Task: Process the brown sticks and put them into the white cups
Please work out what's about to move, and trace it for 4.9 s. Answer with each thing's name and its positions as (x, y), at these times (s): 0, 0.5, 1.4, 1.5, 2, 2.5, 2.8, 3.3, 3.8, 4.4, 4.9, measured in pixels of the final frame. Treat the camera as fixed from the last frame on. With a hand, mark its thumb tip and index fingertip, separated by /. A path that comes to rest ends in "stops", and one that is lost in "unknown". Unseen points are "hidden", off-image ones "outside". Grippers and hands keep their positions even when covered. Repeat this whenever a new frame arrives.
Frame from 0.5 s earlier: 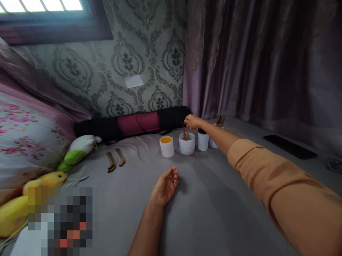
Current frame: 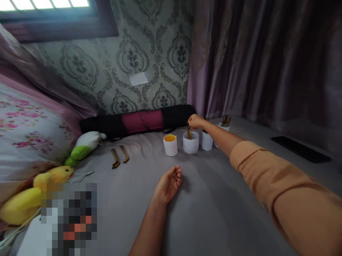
left hand: (176, 168)/(178, 167) (176, 168)/(178, 167) (176, 168)/(178, 167) (176, 168)/(178, 167) (176, 168)/(178, 167) (176, 168)/(179, 167) (176, 168)/(178, 167) (176, 168)/(178, 167) (176, 167)/(179, 167) (158, 157)/(159, 157) (142, 157)/(142, 157)
right hand: (188, 124)/(188, 127) (184, 125)/(186, 128) (186, 124)/(189, 128) (187, 124)/(189, 128) (187, 124)/(189, 129) (191, 119)/(190, 123) (192, 115)/(189, 119) (189, 127)/(187, 133) (179, 153)/(179, 160) (180, 157)/(178, 163) (180, 158)/(178, 164)

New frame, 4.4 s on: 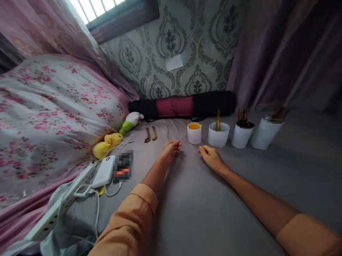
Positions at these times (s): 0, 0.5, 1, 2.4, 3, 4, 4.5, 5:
left hand: (180, 142)/(180, 142) (166, 139)/(167, 139) (157, 136)/(156, 135) stops

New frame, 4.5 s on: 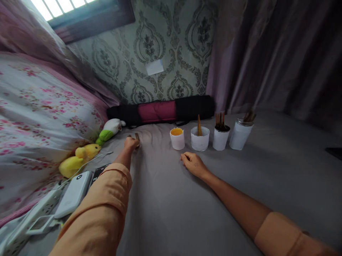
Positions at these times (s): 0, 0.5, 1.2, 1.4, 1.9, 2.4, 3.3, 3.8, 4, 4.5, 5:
brown stick: (137, 138) (141, 139) (147, 141) (150, 143) (158, 144) (160, 146) (175, 138) (182, 139) (182, 142) (181, 145) (180, 145)
right hand: (182, 155)/(181, 161) (182, 155)/(180, 161) (182, 155)/(181, 161) (182, 155)/(181, 161) (182, 155)/(181, 161) (182, 155)/(181, 161) (181, 149)/(179, 150) (177, 138)/(179, 142) (178, 130)/(179, 135) (180, 124)/(180, 129) (179, 125)/(178, 129)

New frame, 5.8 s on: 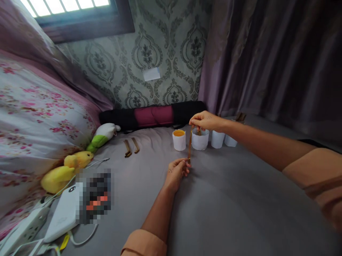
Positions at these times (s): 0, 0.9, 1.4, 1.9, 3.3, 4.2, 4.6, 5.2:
brown stick: (190, 144) (208, 112) (204, 116) (199, 122) (197, 126) stops
right hand: (190, 123)/(190, 125) (219, 90)/(216, 91) (208, 99)/(205, 99) (199, 109)/(198, 108) (197, 117)/(195, 117) (201, 118)/(196, 117) (200, 117)/(195, 116) (201, 115)/(196, 113)

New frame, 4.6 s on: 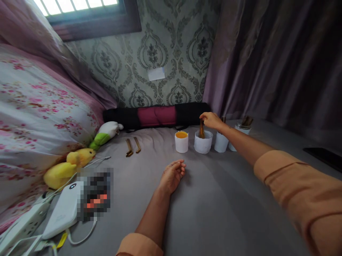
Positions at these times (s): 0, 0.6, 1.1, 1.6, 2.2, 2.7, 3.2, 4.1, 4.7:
left hand: (181, 163)/(183, 161) (181, 163)/(183, 161) (181, 163)/(183, 161) (181, 163)/(182, 161) (182, 162)/(182, 159) (174, 158)/(174, 156) (145, 150)/(146, 149) (140, 149)/(139, 149) (140, 150)/(140, 149)
right hand: (203, 119)/(199, 118) (205, 117)/(200, 114) (206, 106)/(204, 111) (207, 115)/(204, 122) (189, 151)/(190, 160) (189, 154)/(193, 163) stops

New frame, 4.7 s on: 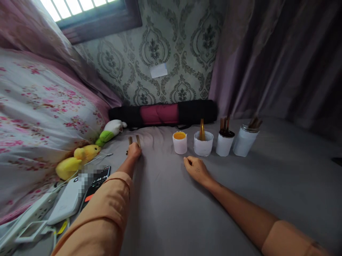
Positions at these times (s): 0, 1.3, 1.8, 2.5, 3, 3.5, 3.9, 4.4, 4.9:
brown stick: hidden hidden (138, 141) (142, 142) (147, 145) (154, 151) (158, 158) (151, 148) (159, 145)
left hand: (139, 149)/(140, 148) (139, 148)/(140, 148) (139, 148)/(140, 148) (145, 146)/(146, 144) (153, 149)/(152, 146) (161, 158)/(162, 156) (166, 164)/(167, 162) (165, 163)/(167, 159) (171, 169)/(172, 162)

